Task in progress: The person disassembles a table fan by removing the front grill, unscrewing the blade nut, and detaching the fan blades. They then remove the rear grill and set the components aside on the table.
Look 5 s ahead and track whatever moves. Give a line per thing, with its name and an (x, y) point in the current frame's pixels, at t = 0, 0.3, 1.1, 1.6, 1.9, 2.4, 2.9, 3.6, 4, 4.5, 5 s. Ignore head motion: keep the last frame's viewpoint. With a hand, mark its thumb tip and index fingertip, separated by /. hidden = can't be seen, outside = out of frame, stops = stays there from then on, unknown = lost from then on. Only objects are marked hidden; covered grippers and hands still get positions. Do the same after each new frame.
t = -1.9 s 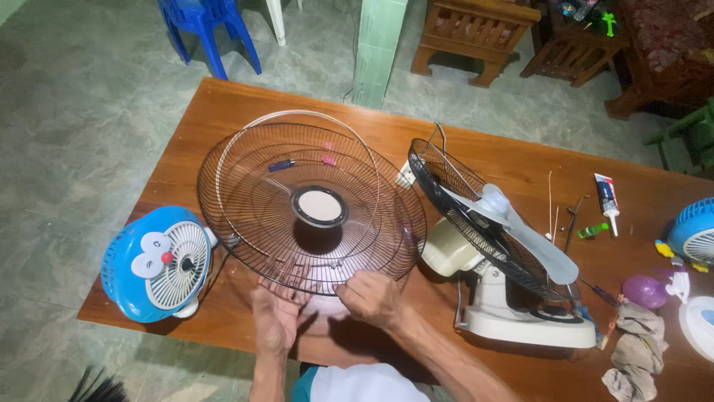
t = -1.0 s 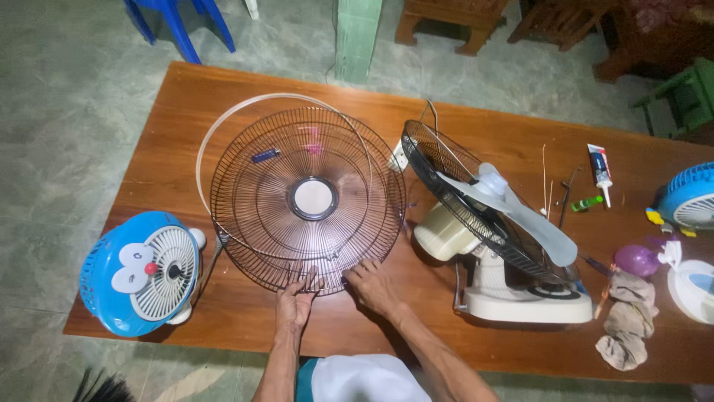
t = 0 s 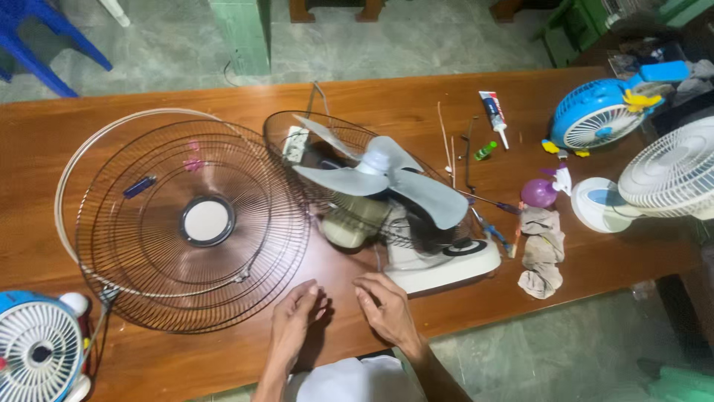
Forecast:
gray four-blade fan propeller: (371, 178) (371, 178) (385, 171) stops
left hand: (312, 290)/(318, 285) (354, 264)/(350, 254) (379, 197)/(378, 191) (398, 198)/(381, 188) (397, 195)/(381, 187) (396, 195)/(380, 189) (395, 196)/(379, 191) (393, 193)/(378, 190) stops
right hand: (360, 291)/(358, 281) (420, 291)/(413, 278) (399, 153)/(407, 160) (376, 157)/(392, 156) (377, 158)/(392, 157) (379, 158)/(390, 156) (387, 161)/(378, 151) (378, 153)/(382, 150) (381, 154)/(380, 149) stops

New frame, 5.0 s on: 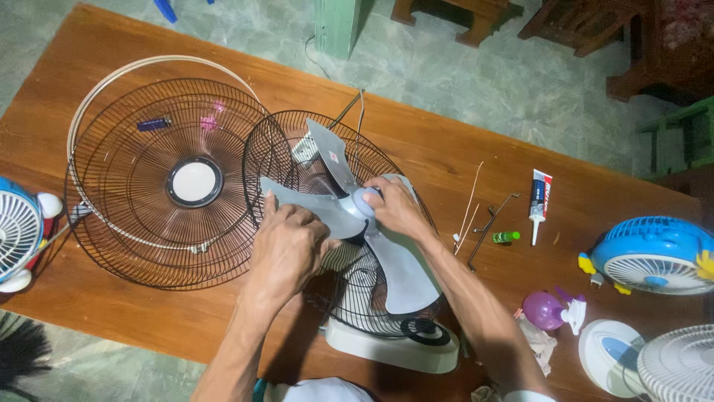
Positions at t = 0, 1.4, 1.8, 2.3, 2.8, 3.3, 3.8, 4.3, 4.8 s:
right hand: (366, 198)/(367, 187) (378, 170)/(392, 205) (380, 168)/(394, 204) (380, 167)/(387, 194) (377, 170)/(385, 195) (372, 171)/(379, 192) (365, 188)/(376, 189) (370, 181)/(376, 184) (366, 196)/(375, 187)

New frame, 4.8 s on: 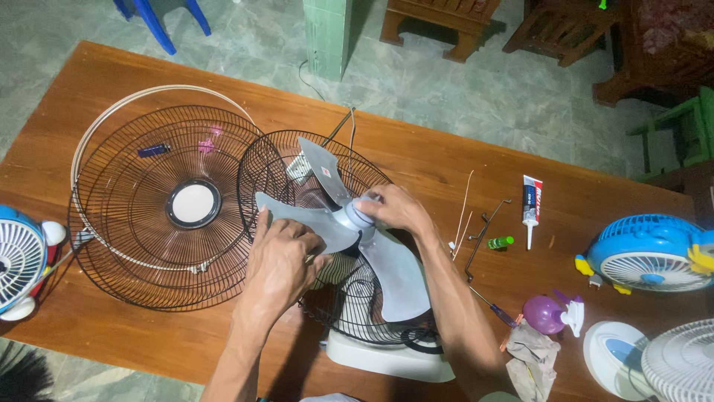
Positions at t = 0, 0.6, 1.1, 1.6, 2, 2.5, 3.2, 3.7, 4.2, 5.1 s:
pale blue plastic blade nut: (361, 212) (362, 211) (363, 210) (363, 210) (362, 211) (363, 211) (361, 211) (377, 194) (400, 217) (249, 346)
left hand: (326, 259)/(319, 245) (326, 260)/(320, 245) (326, 260)/(320, 245) (327, 259)/(319, 244) (327, 260)/(320, 244) (326, 260)/(319, 245) (325, 260)/(319, 245) (327, 262)/(319, 245) (329, 257)/(316, 237) (256, 376)/(220, 325)
right hand: (359, 207)/(368, 198) (361, 207)/(366, 195) (361, 208)/(366, 198) (361, 202)/(368, 193) (361, 205)/(370, 200) (362, 207)/(367, 197) (362, 203)/(379, 204) (381, 187)/(381, 193) (421, 207)/(401, 208) (287, 324)/(264, 324)

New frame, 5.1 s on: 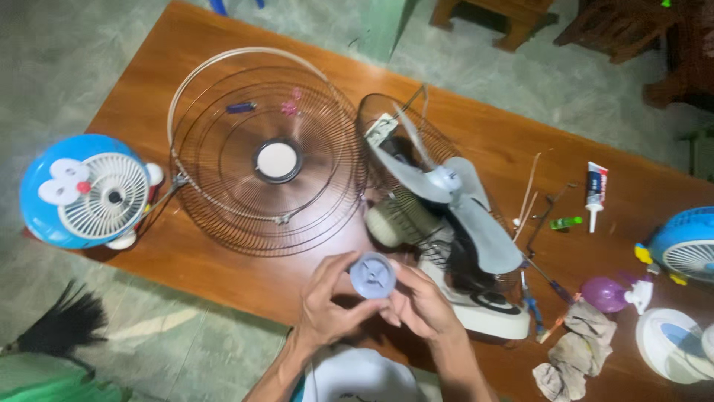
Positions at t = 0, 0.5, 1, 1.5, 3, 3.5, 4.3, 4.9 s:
pale blue plastic blade nut: (373, 276) (272, 234) (263, 210) stops
gray four-blade fan propeller: (443, 185) (443, 185) (443, 185) (443, 185) (432, 180) stops
left hand: (382, 301)/(356, 252) (285, 243)/(257, 224) (275, 219)/(250, 203) (298, 215)/(284, 198) (462, 242)/(459, 227) (451, 240)/(448, 225) (429, 167)/(413, 163) (447, 171)/(411, 164)
right hand: (398, 263)/(373, 263) (318, 243)/(312, 243) (307, 230)/(306, 224) (320, 259)/(321, 244) (457, 190)/(457, 190) (448, 184)/(445, 183) (442, 174)/(435, 185) (441, 174)/(433, 181)

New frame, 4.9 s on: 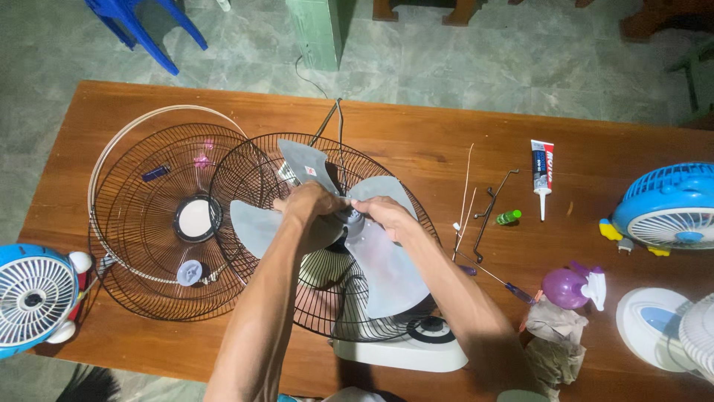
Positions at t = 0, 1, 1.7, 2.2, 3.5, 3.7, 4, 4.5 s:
left hand: (350, 203)/(319, 200) (355, 198)/(313, 195) (346, 189)/(319, 185) (326, 182)/(323, 181) (332, 262)/(335, 257) (334, 260)/(343, 244) (331, 265)/(337, 257) (336, 264)/(346, 240)

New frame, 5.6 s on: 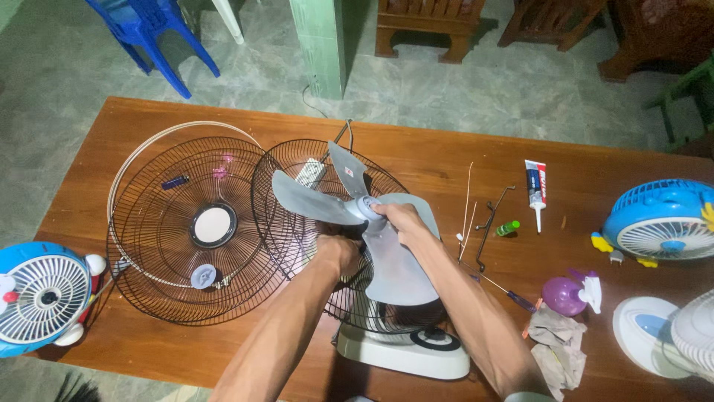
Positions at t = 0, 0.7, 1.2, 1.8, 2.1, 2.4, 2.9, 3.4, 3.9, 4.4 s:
gray four-blade fan propeller: (367, 210) (363, 213) (366, 214) (369, 211) (366, 213) (364, 216) (368, 210) (358, 220) (314, 234) (308, 238)
white table fan body with black rear grill: (358, 275) (359, 274) (358, 273) (358, 273) (358, 273) (358, 273) (354, 260) (338, 282) (317, 306) (317, 307)
left hand: (348, 265)/(354, 257) (341, 260)/(340, 259) (362, 203)/(344, 195) (358, 209)/(347, 211) (348, 207)/(346, 210) (335, 214)/(336, 215) (310, 166)/(307, 155) (282, 225)/(272, 200) (223, 256)/(231, 253) (288, 243)/(274, 250)
right hand: (373, 207)/(375, 213) (374, 210)/(381, 215) (376, 215)/(378, 215) (373, 219)/(377, 198) (374, 242)/(358, 190) (374, 246)/(354, 194) (366, 234)/(358, 195) (352, 243)/(356, 206) (307, 249)/(321, 217) (339, 246)/(330, 235)

